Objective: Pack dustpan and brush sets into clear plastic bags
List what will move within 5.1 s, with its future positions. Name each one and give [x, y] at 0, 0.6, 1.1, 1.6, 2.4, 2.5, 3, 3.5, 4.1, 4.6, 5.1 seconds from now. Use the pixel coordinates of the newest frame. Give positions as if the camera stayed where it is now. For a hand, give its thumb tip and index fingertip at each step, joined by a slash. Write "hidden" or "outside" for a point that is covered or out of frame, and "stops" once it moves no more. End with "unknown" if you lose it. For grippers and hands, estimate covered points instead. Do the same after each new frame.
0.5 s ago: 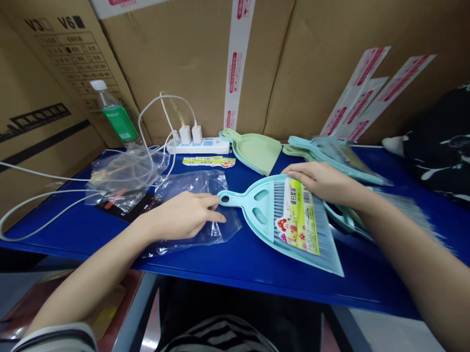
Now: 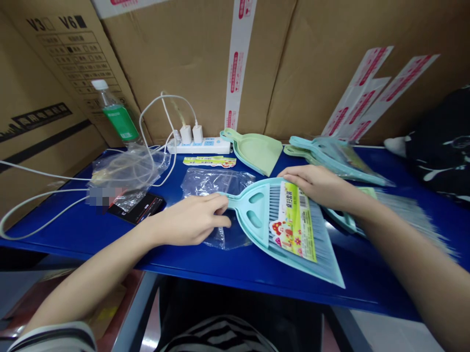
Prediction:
light blue dustpan and brush set with label card: [282, 219] [259, 220] [257, 217] [252, 217] [239, 206] [241, 204] [238, 204] [237, 202] [236, 201] [228, 202] [225, 203]
clear plastic bag: [217, 205] [221, 211] [215, 212] [217, 214] [219, 208] [220, 208] [225, 210] [228, 209] [228, 208] [231, 211] [232, 213]
left hand: [211, 218]/[225, 228] [215, 217]/[233, 226] [184, 188]/[186, 196] [200, 189]/[196, 198] [188, 185]/[188, 195] [188, 185]/[188, 195] [186, 182]/[186, 193] [184, 181]/[185, 191] [185, 181]/[186, 191] [179, 179]/[180, 187] [178, 176]/[177, 181]
right hand: [280, 176]/[278, 189] [270, 178]/[269, 187] [271, 179]/[271, 186] [268, 179]/[267, 188] [264, 196]/[256, 169] [265, 198]/[259, 168] [262, 201]/[261, 167] [255, 191]/[252, 183] [260, 192]/[252, 179] [261, 198]/[261, 182] [265, 208]/[261, 195]

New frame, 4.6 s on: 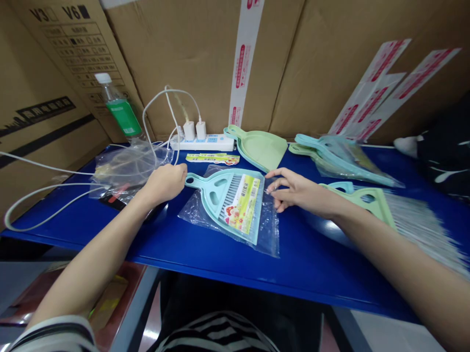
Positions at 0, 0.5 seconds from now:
right hand: [264, 196]/[265, 180] [269, 206]/[264, 193]

